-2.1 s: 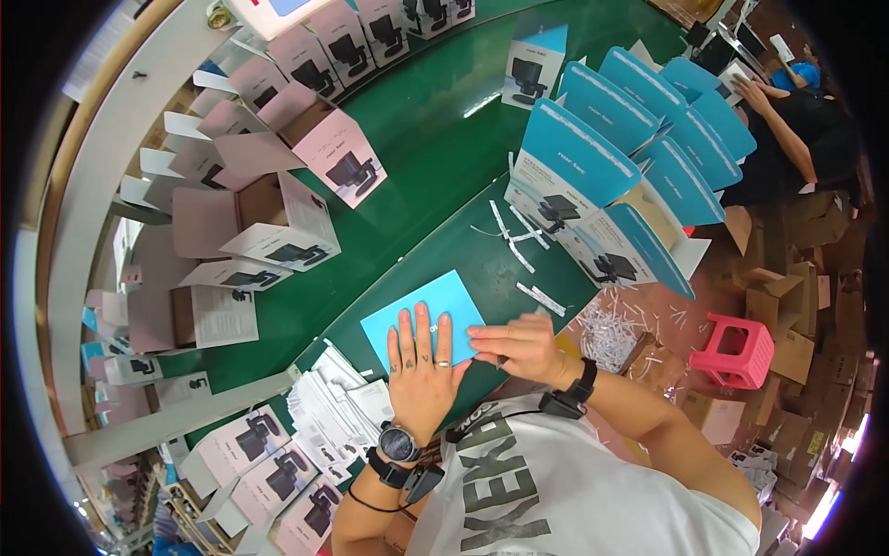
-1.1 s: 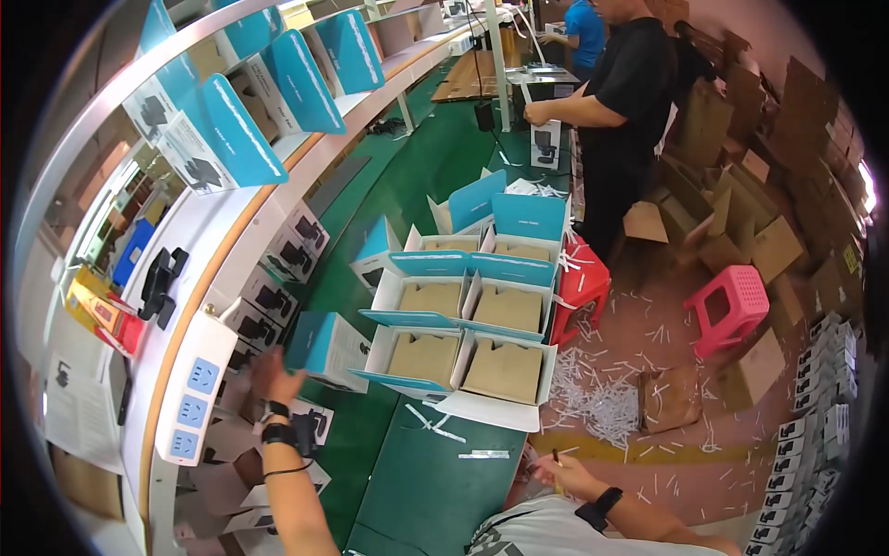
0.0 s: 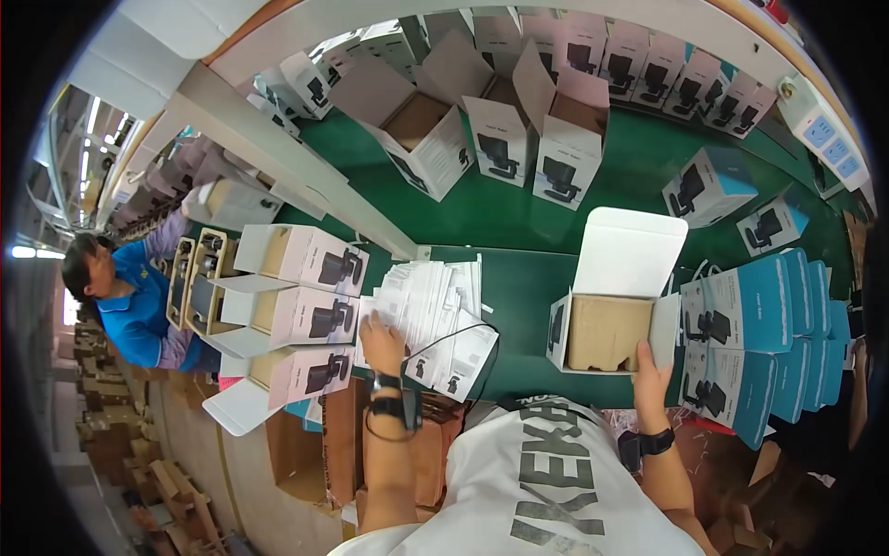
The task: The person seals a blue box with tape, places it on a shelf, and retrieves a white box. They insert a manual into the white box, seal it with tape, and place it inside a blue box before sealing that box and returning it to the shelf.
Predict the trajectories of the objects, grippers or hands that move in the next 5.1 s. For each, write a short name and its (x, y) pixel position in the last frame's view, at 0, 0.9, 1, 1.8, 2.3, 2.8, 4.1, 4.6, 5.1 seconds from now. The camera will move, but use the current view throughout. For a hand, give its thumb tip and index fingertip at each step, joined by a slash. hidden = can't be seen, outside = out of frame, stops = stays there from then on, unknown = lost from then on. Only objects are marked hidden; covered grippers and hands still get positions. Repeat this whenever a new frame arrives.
blue-lidded white product box: (611, 320) (639, 327) (639, 327) (615, 321) (621, 319) (627, 316) (616, 308) stops
white folded manual: hidden (508, 412) (521, 430) hidden hidden hidden hidden hidden hidden
yellow utility knife: hidden (644, 402) (648, 396) (643, 358) (667, 332) (666, 329) (653, 328) (634, 321) (649, 347)
left hand: (393, 330)/(380, 311) (461, 441)/(473, 319) (505, 470)/(501, 340) (606, 373)/(625, 326) unknown
right hand: (641, 346)/(649, 329) (628, 398)/(630, 385) (630, 394)/(630, 383) (635, 349)/(648, 328) (658, 326)/(666, 324) (655, 323)/(662, 321) (577, 320)/(579, 311) (564, 317)/(572, 307) (657, 388)/(671, 389)

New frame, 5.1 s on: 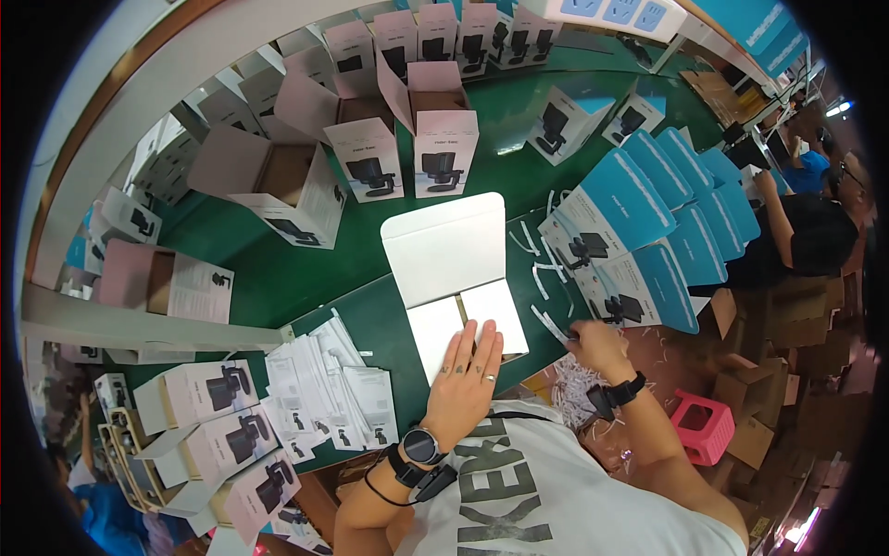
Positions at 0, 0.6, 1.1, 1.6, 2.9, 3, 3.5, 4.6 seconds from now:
blue-lidded white product box: (460, 303) (474, 339) (477, 337) (471, 344) (459, 329) (458, 329) (462, 326) (477, 315)
yellow utility knife: (523, 312) (560, 334) (513, 298) (616, 302) hidden hidden (550, 353) (613, 274)
left hand: (487, 375)/(498, 337) (488, 389)/(481, 359) (482, 392)/(478, 360) (478, 385)/(441, 339) (499, 368)/(489, 317) (499, 367)/(489, 316) (480, 365)/(468, 295) (510, 349)/(492, 276)
right hand: (567, 333)/(582, 326) (533, 346)/(526, 335) (459, 371)/(457, 362) (582, 315)/(592, 286) (520, 361)/(516, 346) (520, 362)/(516, 346) (527, 351)/(529, 335) (585, 262)/(591, 246)

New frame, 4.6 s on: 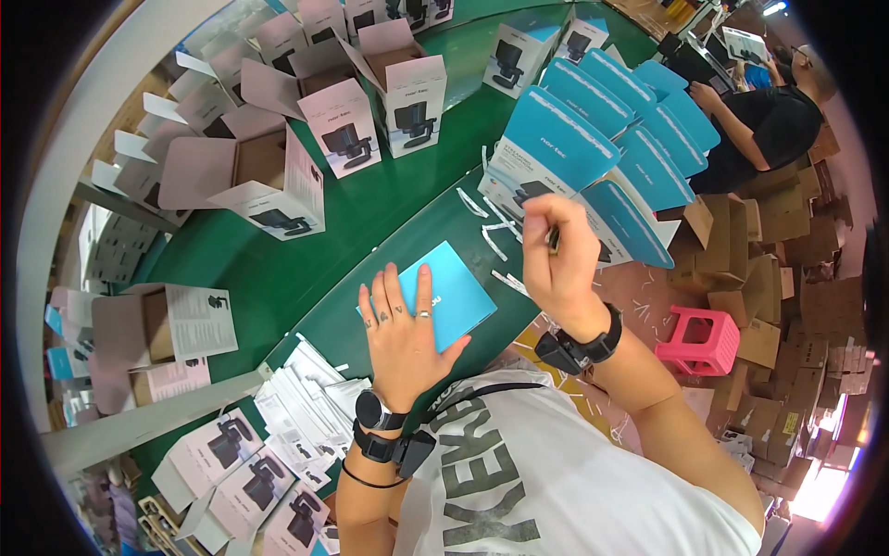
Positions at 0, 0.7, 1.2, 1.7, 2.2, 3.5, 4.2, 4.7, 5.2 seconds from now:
blue-lidded white product box: (435, 297) (412, 301) (223, 280) (234, 260) stops
blue-lidded white product box: (410, 92) (410, 92) (426, 77) (387, 211) (351, 360) (389, 334) (389, 304) (391, 303) (394, 298)
yellow utility knife: (551, 238) (508, 279) (463, 103) (460, 207) (454, 401) (528, 352) (467, 263) (469, 273) (513, 241)
left hand: (464, 336)/(420, 268) (414, 357)/(391, 288) (226, 282)/(183, 283) (302, 403)/(274, 399) (307, 425)/(283, 427) (410, 409)/(343, 384) (451, 348)/(399, 306) (453, 346)/(404, 304) (455, 345)/(413, 311)
right hand: (514, 230)/(516, 212) (481, 296)/(471, 276) (419, 71)/(421, 53) (414, 222)/(414, 212) (407, 396)/(392, 382) (509, 336)/(499, 332) (453, 269)/(455, 260) (451, 279)/(456, 272) (483, 262)/(488, 247)

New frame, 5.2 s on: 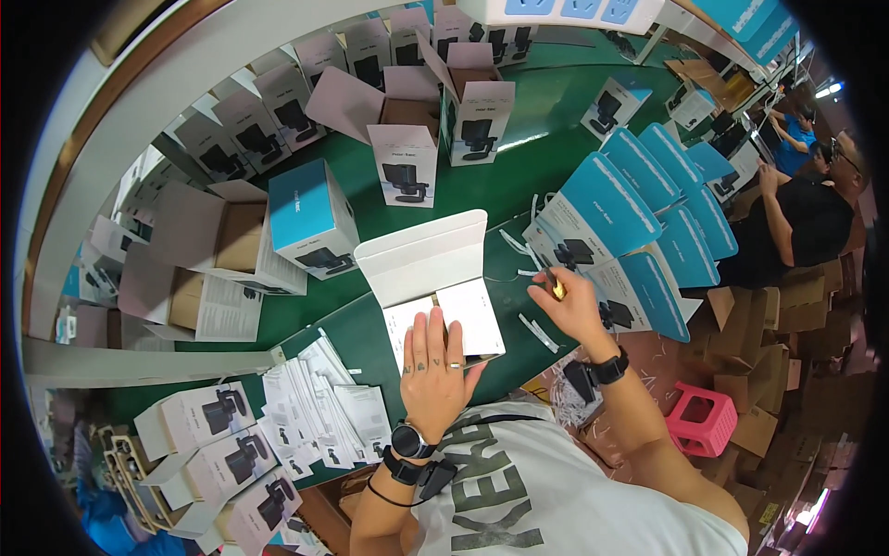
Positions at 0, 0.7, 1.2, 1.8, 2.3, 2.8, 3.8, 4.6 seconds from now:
blue-lidded white product box: (439, 309) (442, 305) (443, 303) (445, 304) (445, 298) (441, 303) (445, 351) (434, 351)
yellow utility knife: (554, 285) (523, 302) (507, 299) (497, 316) (419, 317) (537, 307) (428, 315) (464, 353)
right hand: (525, 297)/(531, 285) (511, 303)/(515, 293) (493, 310)/(499, 295) (497, 325)/(498, 305) (411, 333)/(408, 312) (529, 309)/(536, 282) (408, 367)/(395, 363) (478, 364)/(472, 351)

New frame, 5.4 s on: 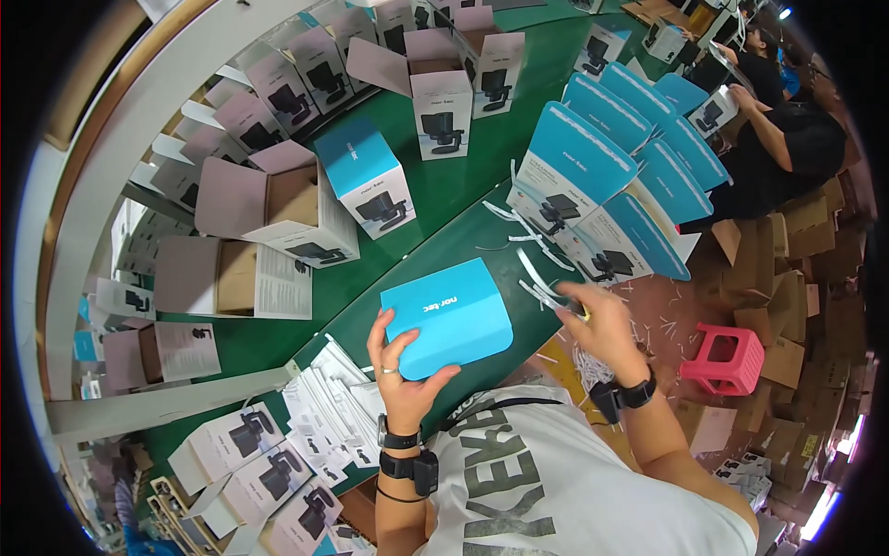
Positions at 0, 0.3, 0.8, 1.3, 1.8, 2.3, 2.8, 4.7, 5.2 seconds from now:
blue-lidded white product box: (446, 317) (446, 309) (448, 307) (447, 297) (454, 292) (254, 312) (229, 300) (260, 285) (260, 285)
blue-lidded white product box: (440, 100) (440, 100) (440, 100) (440, 100) (440, 100) (457, 99) (435, 173) (368, 302) (367, 300)
yellow utility knife: (578, 310) (529, 340) (518, 326) (507, 313) (497, 301) hidden hidden hidden hidden
left hand: (460, 366)/(416, 333) (458, 359)/(419, 333) (452, 371)/(437, 337) (477, 351)/(469, 296) (468, 351)/(456, 278) (315, 337)/(277, 280) (290, 291)/(245, 259) (270, 426)/(239, 419) (349, 388)/(291, 382)
right hand: (554, 318)/(555, 294) (506, 340)/(502, 309) (506, 346)/(505, 319) (498, 348)/(486, 332) (473, 297)/(463, 286) (472, 69)/(473, 60) (456, 185)/(457, 177) unknown

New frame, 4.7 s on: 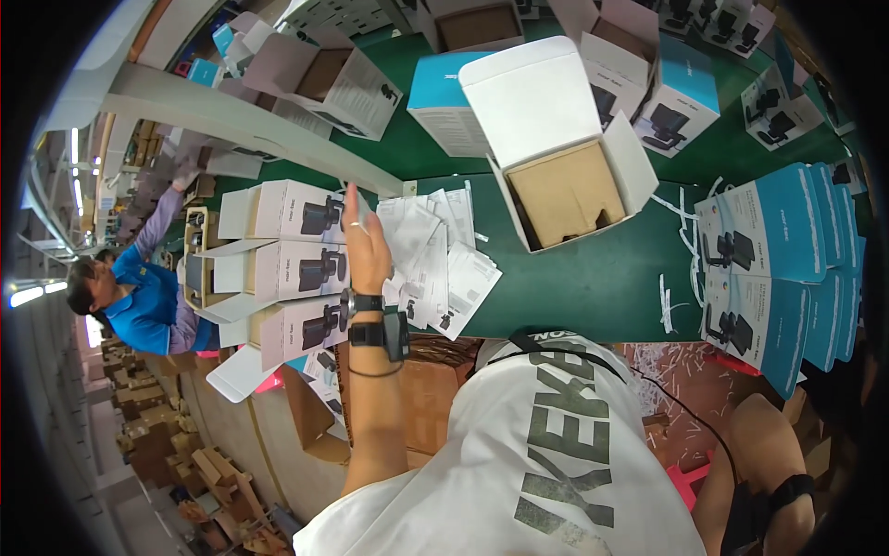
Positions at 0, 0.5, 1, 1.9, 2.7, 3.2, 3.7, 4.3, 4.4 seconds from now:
blue-lidded white product box: (563, 181) (563, 178) (561, 175) hidden (566, 218) (574, 211) (588, 207) (570, 242) (567, 253)
yellow utility knife: hidden hidden (822, 359) (658, 224) (692, 257) (631, 207) (538, 213) (664, 251) (656, 275)
left hand: (376, 215)/(348, 188) (535, 227)/(498, 172) (533, 233)/(500, 191) unknown

